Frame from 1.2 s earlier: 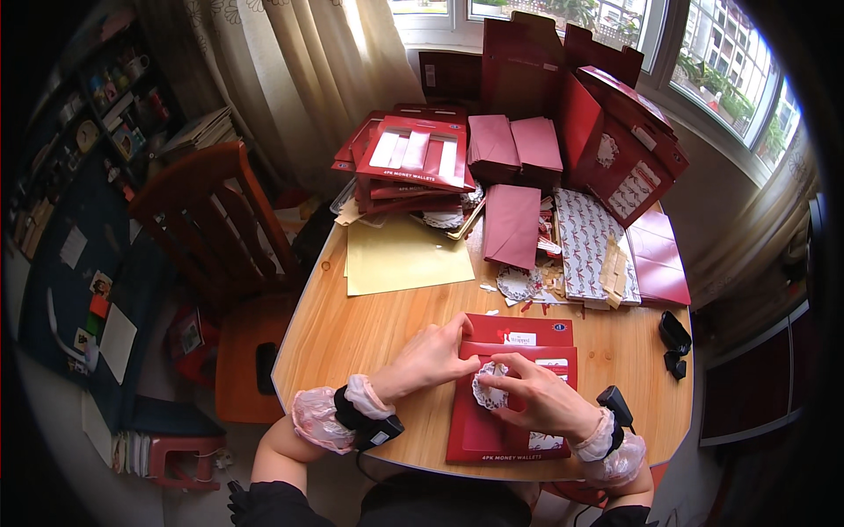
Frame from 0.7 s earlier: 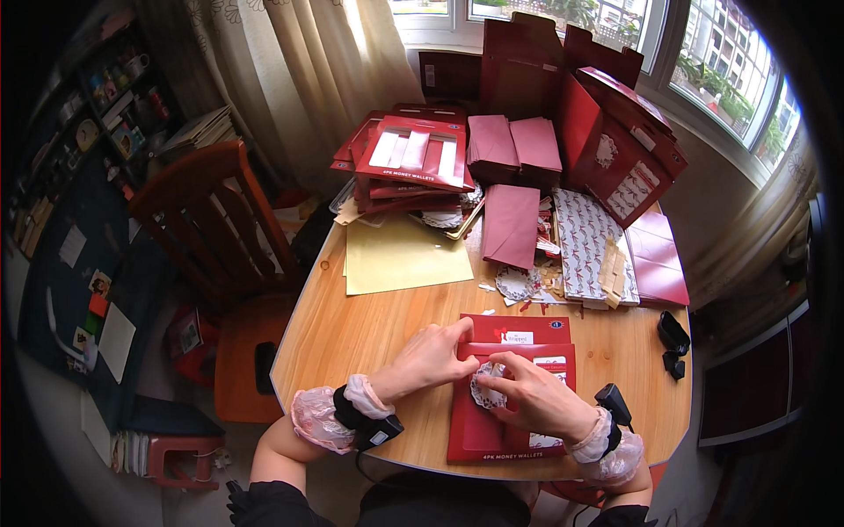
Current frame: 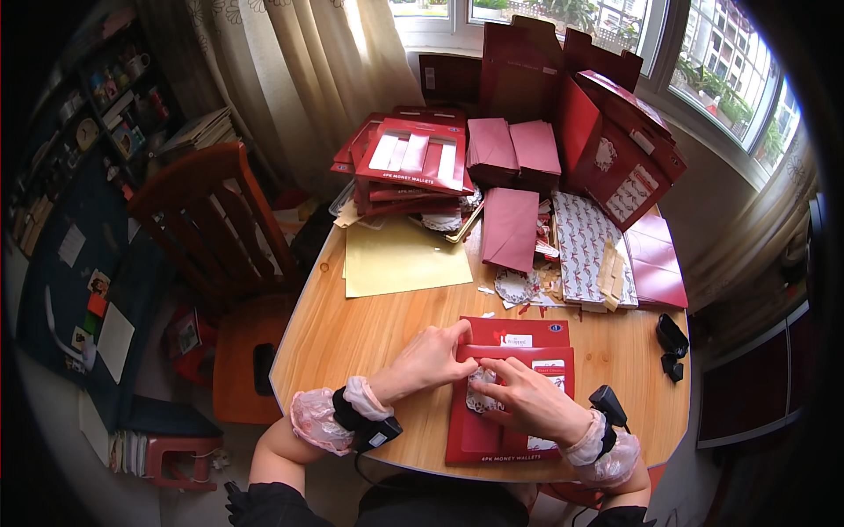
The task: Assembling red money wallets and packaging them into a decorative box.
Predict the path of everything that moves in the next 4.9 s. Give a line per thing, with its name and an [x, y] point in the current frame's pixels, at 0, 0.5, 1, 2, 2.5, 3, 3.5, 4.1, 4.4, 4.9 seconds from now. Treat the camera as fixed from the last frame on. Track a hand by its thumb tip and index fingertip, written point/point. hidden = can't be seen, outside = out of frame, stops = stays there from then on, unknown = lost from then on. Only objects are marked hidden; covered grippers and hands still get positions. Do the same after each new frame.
red money wallet box with two windows: [508, 393] [508, 393] [508, 393] [508, 393] [512, 394] [509, 391] [515, 350] [514, 362] stops
round white floral wreath tag: [484, 390] [484, 391] [483, 389] [483, 388] [482, 388] [477, 384] [485, 348] [482, 361] stops
left hand: [475, 361]/[463, 341] [474, 362]/[462, 343] [474, 360]/[463, 341] [483, 362]/[461, 342] [486, 377]/[459, 340] [471, 352]/[444, 330] [482, 345]/[472, 332] [484, 351]/[488, 343] stops
right hand: [489, 411]/[476, 385] [491, 416]/[481, 386] [488, 413]/[479, 384] [492, 417]/[484, 380] [574, 348]/[575, 336] [557, 362]/[570, 347] [567, 348]/[570, 322] [554, 352]/[553, 334] [554, 352]/[553, 335] unknown

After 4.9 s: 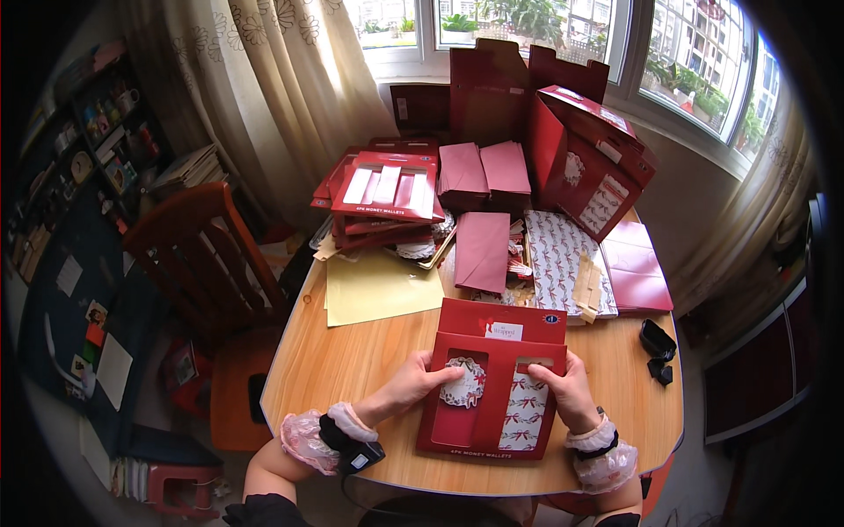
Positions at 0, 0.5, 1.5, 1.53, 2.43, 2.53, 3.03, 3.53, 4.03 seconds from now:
red money wallet box with two windows: [494, 381] [491, 382] [493, 387] [494, 387] [491, 386] [491, 386] [491, 363] [488, 366] [498, 357]
round white floral wreath tag: [463, 382] [459, 383] [461, 385] [461, 386] [458, 385] [459, 385] [460, 362] [455, 364] [470, 347]
left hand: [462, 372]/[467, 361] [463, 376]/[467, 362] [457, 374]/[466, 367] [457, 374]/[466, 367] [455, 373]/[465, 365] [455, 373]/[464, 366] [453, 358]/[459, 348] [454, 354]/[461, 351] [463, 368]/[469, 351]

